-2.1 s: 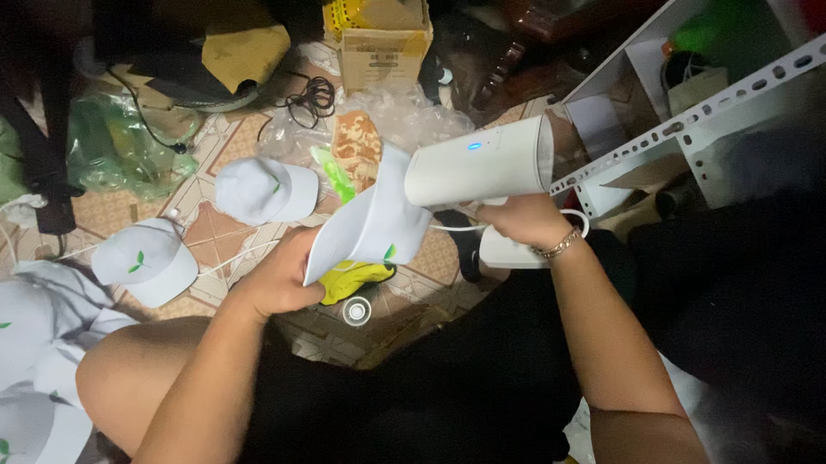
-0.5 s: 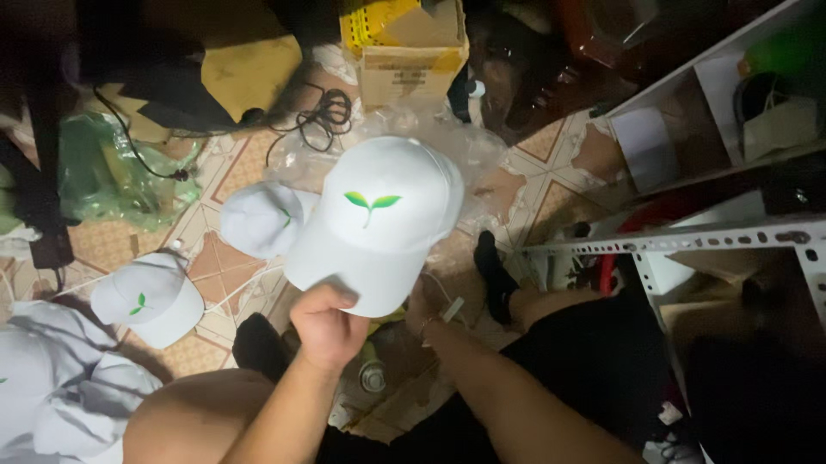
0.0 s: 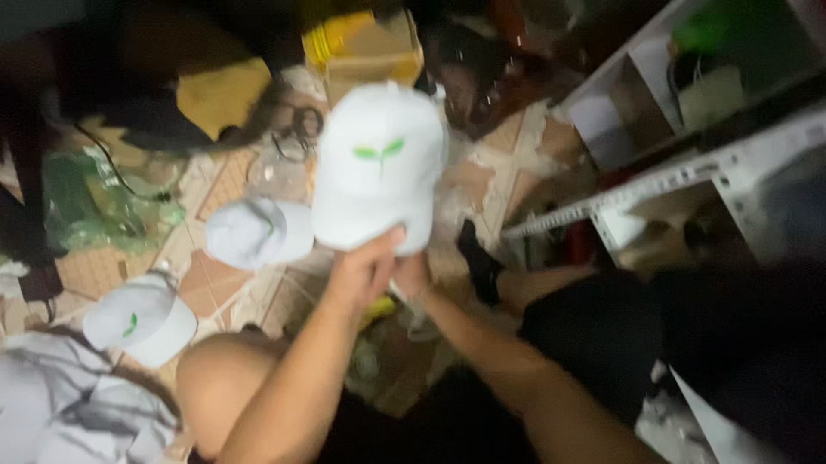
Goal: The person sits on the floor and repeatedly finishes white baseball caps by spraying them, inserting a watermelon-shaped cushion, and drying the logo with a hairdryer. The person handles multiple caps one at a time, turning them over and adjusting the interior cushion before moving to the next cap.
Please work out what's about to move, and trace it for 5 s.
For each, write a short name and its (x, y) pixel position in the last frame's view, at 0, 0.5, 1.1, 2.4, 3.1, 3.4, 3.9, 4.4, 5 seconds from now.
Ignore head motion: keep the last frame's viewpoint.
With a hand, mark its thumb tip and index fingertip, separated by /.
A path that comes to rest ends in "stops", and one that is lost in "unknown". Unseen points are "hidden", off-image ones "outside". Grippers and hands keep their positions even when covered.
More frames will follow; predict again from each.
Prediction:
white cap with green sprout logo: (378, 168) (508, 302) (454, 436) (542, 220) outside outside (69, 364) (92, 342) (154, 278)
watermelon plush cushion: hidden hidden (427, 397) (242, 276) (334, 303) stops
green and brown patterned cloth: hidden (378, 275) (358, 390) (200, 213) (208, 298) stops
brown cardboard strip: hidden hidden hidden hidden hidden hidden (258, 178) (225, 185) (375, 197)
left hand: (398, 228)/(394, 200) (517, 417)/(495, 324) outside/(464, 426) (215, 307)/(193, 321) (28, 407)/(58, 384) (54, 419)/(87, 406) (110, 397)/(130, 391) (149, 369)/(163, 363) (204, 328)/(201, 301)
right hand: (378, 248)/(382, 233) (542, 365)/(564, 356) (456, 384)/(451, 355) (552, 302)/(544, 258) (254, 256)/(252, 248) (258, 185)/(254, 180) (257, 182)/(249, 172) (229, 188)/(228, 181) (379, 195)/(375, 189)

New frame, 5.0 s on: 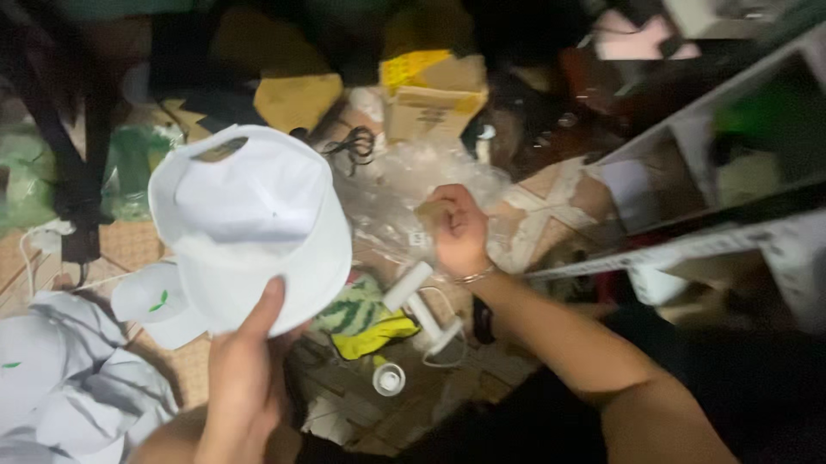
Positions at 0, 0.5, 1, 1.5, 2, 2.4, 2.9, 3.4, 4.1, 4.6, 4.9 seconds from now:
white cap with green sprout logo: (249, 229) (423, 368) (449, 439) (427, 457) (429, 445) (430, 442) (434, 462) (418, 452) outside outside (428, 455)
brown cardboard strip: (434, 213) (596, 372) outside (430, 410) (410, 446) outside outside (428, 460) outside outside outside
left hand: (276, 286)/(269, 264) (430, 461)/(407, 411) outside/(401, 434) outside/(382, 441) outside outside outside outside outside outside outside
right hand: (437, 211)/(436, 205) (604, 361)/(600, 337) outside/(469, 421) (468, 415)/(459, 393) (434, 417)/(426, 401) (447, 443)/(412, 431) (488, 439)/(505, 429) (483, 391)/(482, 364) (506, 447)/(475, 463) outside outside/(413, 463)

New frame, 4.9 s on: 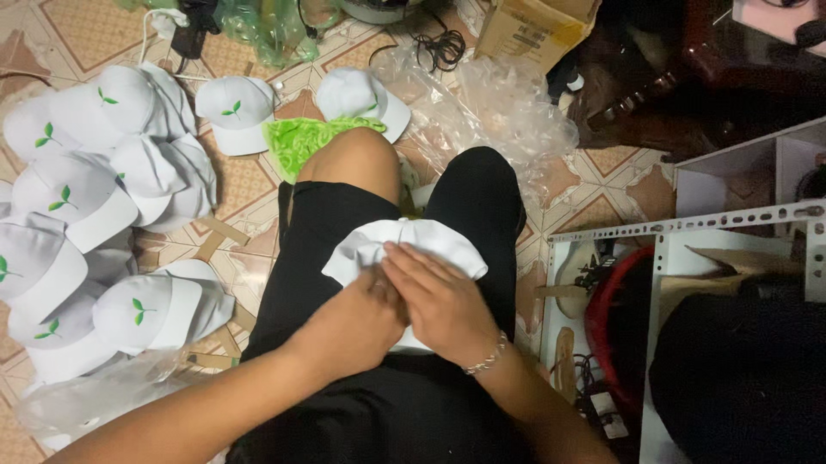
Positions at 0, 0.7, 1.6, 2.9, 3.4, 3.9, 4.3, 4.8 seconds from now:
white cap with green sprout logo: (405, 264) (403, 282) (423, 277) (307, 39) (248, 29) (189, 19) (311, 9) (421, 69)
silver spray can: hidden hidden hidden (385, 238) (385, 238) (378, 229) (420, 125) (574, 123)
left hand: (385, 324)/(378, 304) (342, 260)/(354, 201) (400, 237)/(378, 228) (217, 76)/(243, 40) unknown
right hand: (405, 287)/(391, 261) (449, 262)/(488, 231) (486, 301)/(517, 286) (488, 174)/(495, 157) (416, 228)/(422, 226) (375, 263)/(375, 233) (443, 162)/(437, 125) (582, 140)/(606, 78)

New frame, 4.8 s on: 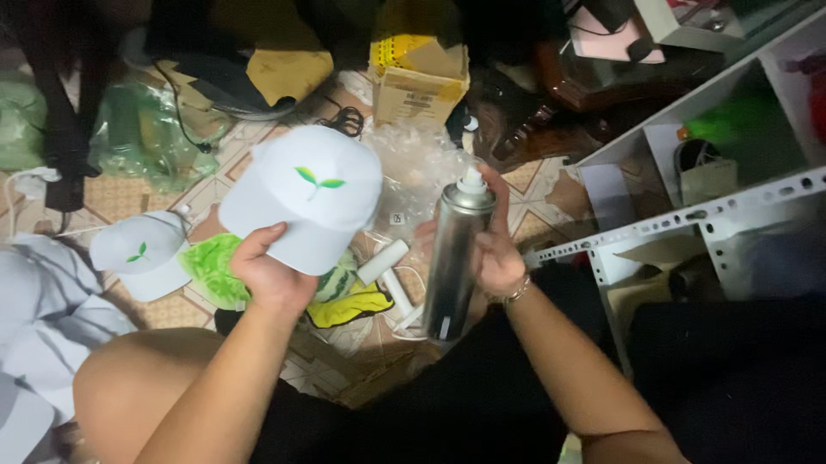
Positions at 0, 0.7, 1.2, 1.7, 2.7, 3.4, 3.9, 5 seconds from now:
white cap with green sprout logo: (303, 196) (319, 145) (361, 142) (370, 144) (387, 149) (396, 147) (387, 145) (60, 289)
silver spray can: (456, 258) (409, 193) (430, 179) (429, 186) (465, 150) (458, 146) (436, 168) (335, 337)
left hand: (275, 226)/(283, 185) (331, 198)/(329, 164) (359, 196)/(357, 156) (360, 196)/(364, 158) (374, 211)/(374, 173) (386, 214)/(386, 186) (384, 213)/(379, 177) (49, 336)/(47, 313)
right hand: (476, 242)/(479, 173) (412, 186)/(441, 144) (418, 198)/(434, 160) (421, 196)/(437, 161) (446, 169)/(467, 127) (439, 163)/(458, 124) (428, 182)/(442, 145) (348, 352)/(327, 333)

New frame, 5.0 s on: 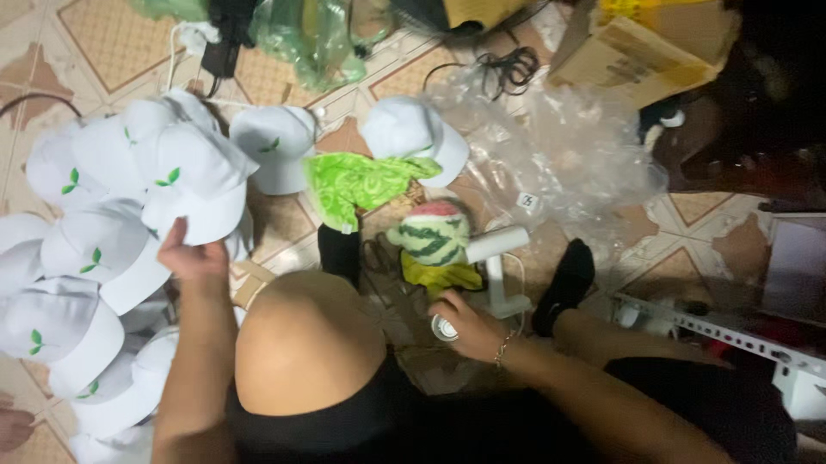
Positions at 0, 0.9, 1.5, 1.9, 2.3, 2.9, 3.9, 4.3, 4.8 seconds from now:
white cap with green sprout logo: (200, 180) (271, 149) (267, 134) stops
watermelon plush cushion: (432, 233) (432, 233) (432, 233) (432, 233) (502, 232) (695, 227) (416, 131) (302, 63) (352, 60)
green and brown patterned cloth: (359, 186) (359, 186) (359, 186) (359, 186) (359, 186) (359, 186) (359, 186) (380, 167) (427, 194)
white cap with green sprout logo: (410, 137) (410, 137) (407, 126) (380, 108) (404, 218) (456, 260) (324, 173) (248, 124) (296, 112)
left hand: (180, 220)/(180, 194) (267, 179)/(265, 183) (275, 195)/(259, 193) (395, 152)/(359, 69) (363, 299)/(340, 233) (425, 290)/(413, 237) (301, 188)/(277, 140) (222, 146)/(189, 116) (271, 141)/(243, 107)
right hand: (451, 342)/(435, 314) (433, 267)/(431, 254) (429, 140)/(444, 149) (409, 188)/(425, 174) (418, 236)/(427, 201) (711, 271)/(730, 232) (502, 214)/(509, 183) (391, 196)/(374, 172) (432, 193)/(433, 174)

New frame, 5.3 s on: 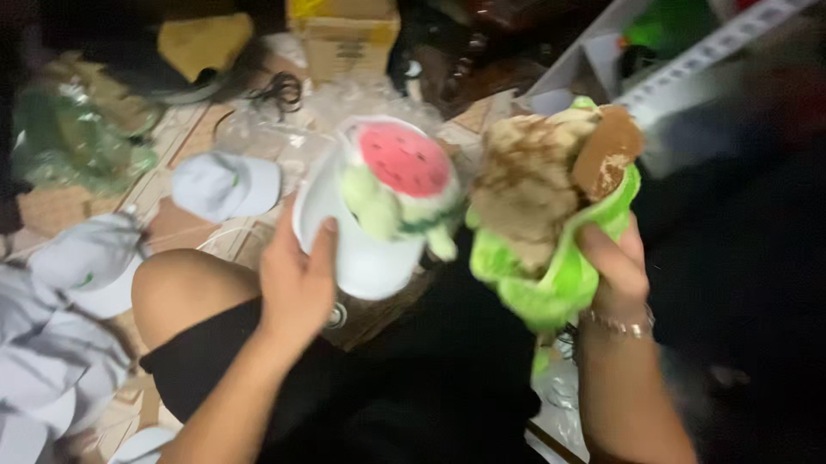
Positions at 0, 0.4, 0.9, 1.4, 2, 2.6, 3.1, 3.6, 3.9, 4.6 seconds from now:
watermelon plush cushion: (400, 184) hidden hidden hidden (494, 243) (515, 253) (483, 256) (452, 258) hidden hidden
green and brown patterned cloth: (552, 213) (527, 324) (493, 290) (484, 276) (451, 266) (454, 247) (462, 297) (401, 282) hidden hidden
white cap with green sprout logo: (361, 219) (433, 283) (441, 322) (414, 302) (390, 294) (405, 303) (419, 326) (412, 324) (410, 290) (413, 294)
left hand: (327, 226)/(314, 196) (435, 301)/(432, 263) (421, 316)/(420, 268) (393, 301)/(387, 272) (368, 299)/(354, 265) (409, 343)/(398, 303) (394, 327)/(388, 291) (389, 328)/(388, 301) (451, 391)/(442, 329) (469, 401)/(468, 307)
right hand: (587, 234)/(574, 170) (478, 320)/(519, 277) (455, 293)/(441, 265) (469, 334)/(455, 313) (464, 343)/(480, 289) (428, 309)/(409, 308) (467, 282)/(486, 238) (406, 322)/(405, 314) (435, 337)/(432, 319) (413, 345)/(413, 321)

